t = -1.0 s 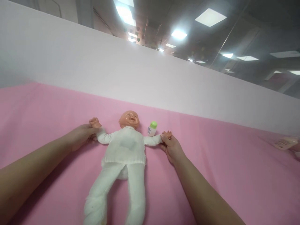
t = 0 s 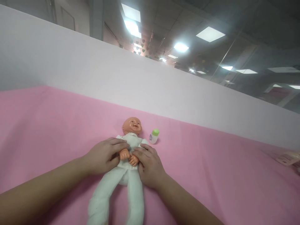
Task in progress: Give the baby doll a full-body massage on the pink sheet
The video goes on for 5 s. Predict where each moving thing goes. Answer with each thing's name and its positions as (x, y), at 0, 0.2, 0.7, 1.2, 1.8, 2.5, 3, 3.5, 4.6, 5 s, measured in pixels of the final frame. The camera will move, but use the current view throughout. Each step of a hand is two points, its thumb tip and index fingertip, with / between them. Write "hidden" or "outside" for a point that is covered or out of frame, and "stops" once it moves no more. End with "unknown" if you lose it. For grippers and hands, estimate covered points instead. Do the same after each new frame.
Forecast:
left hand: (119, 157)/(130, 147) (120, 142)/(121, 137) (103, 131)/(99, 130) (119, 142)/(119, 136) (120, 163)/(130, 153) unknown
right hand: (142, 164)/(131, 153) (147, 154)/(144, 143) (162, 143)/(164, 140) (146, 153)/(146, 144) (145, 167)/(134, 162) (160, 143)/(161, 143) (147, 156)/(147, 143) (142, 163)/(134, 155) (145, 164)/(138, 152) (145, 168)/(132, 161)

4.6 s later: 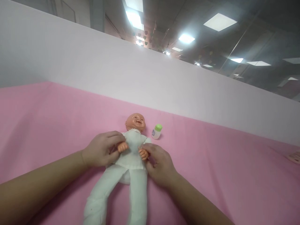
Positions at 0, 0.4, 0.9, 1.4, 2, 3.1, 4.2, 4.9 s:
left hand: (120, 150)/(126, 144) (118, 155)/(131, 149) (107, 126)/(105, 127) (116, 131)/(113, 134) (118, 151)/(129, 144) (117, 133)/(116, 133) unknown
right hand: (147, 159)/(140, 147) (147, 164)/(133, 156) (166, 137)/(170, 131) (159, 144)/(168, 129) (145, 160)/(136, 156) (159, 142)/(165, 132) (168, 135)/(171, 133) (153, 149)/(156, 136)

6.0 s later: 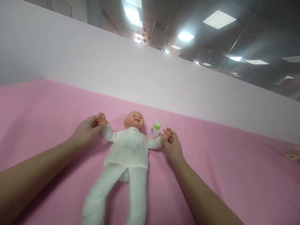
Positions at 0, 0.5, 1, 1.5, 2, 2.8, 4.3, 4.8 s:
baby doll in white clothes: (128, 152) (129, 152) (136, 152) (136, 151) (134, 152) (134, 153) stops
left hand: (106, 123)/(104, 120) (103, 128)/(100, 124) (119, 203)/(147, 173) (120, 175)/(136, 162) (123, 158)/(135, 145) (144, 221)/(151, 210) (133, 222)/(151, 208) (128, 173)/(136, 158)
right hand: (161, 138)/(166, 130) (162, 138)/(172, 132) (166, 138)/(175, 132) (165, 135)/(175, 128) (147, 145)/(143, 135) (167, 137)/(169, 137) (168, 134)/(176, 131) (166, 135)/(176, 127)

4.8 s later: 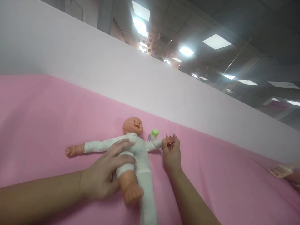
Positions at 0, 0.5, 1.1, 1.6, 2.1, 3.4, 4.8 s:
left hand: (125, 178)/(134, 164) (129, 163)/(135, 150) (125, 224)/(141, 215) (121, 182)/(137, 174) (126, 165)/(132, 154) (133, 214)/outside unknown
right hand: (163, 142)/(173, 136) (148, 154)/(140, 143) (167, 140)/(166, 139) (164, 142)/(172, 139) (143, 151)/(144, 138) (161, 143)/(169, 136) (165, 142)/(169, 138)

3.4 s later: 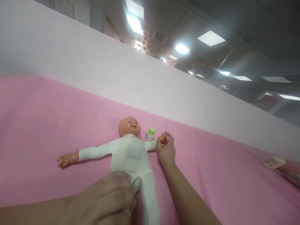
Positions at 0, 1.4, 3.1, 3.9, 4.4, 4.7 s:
right hand: (158, 141)/(166, 134) (162, 140)/(166, 136) (160, 140)/(167, 136) (147, 147)/(144, 140) (162, 141)/(167, 137) (158, 150)/(160, 141)

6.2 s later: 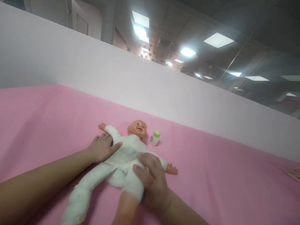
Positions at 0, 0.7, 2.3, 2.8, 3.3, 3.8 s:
left hand: (121, 144)/(114, 143) (121, 146)/(126, 129) (126, 145)/(130, 136) (126, 146)/(131, 138) (110, 127)/(108, 128) (124, 140)/(127, 131)
right hand: (135, 180)/(133, 169) (130, 181)/(132, 160) (106, 221)/(109, 198) (126, 178)/(130, 153) outside outside/(92, 219)

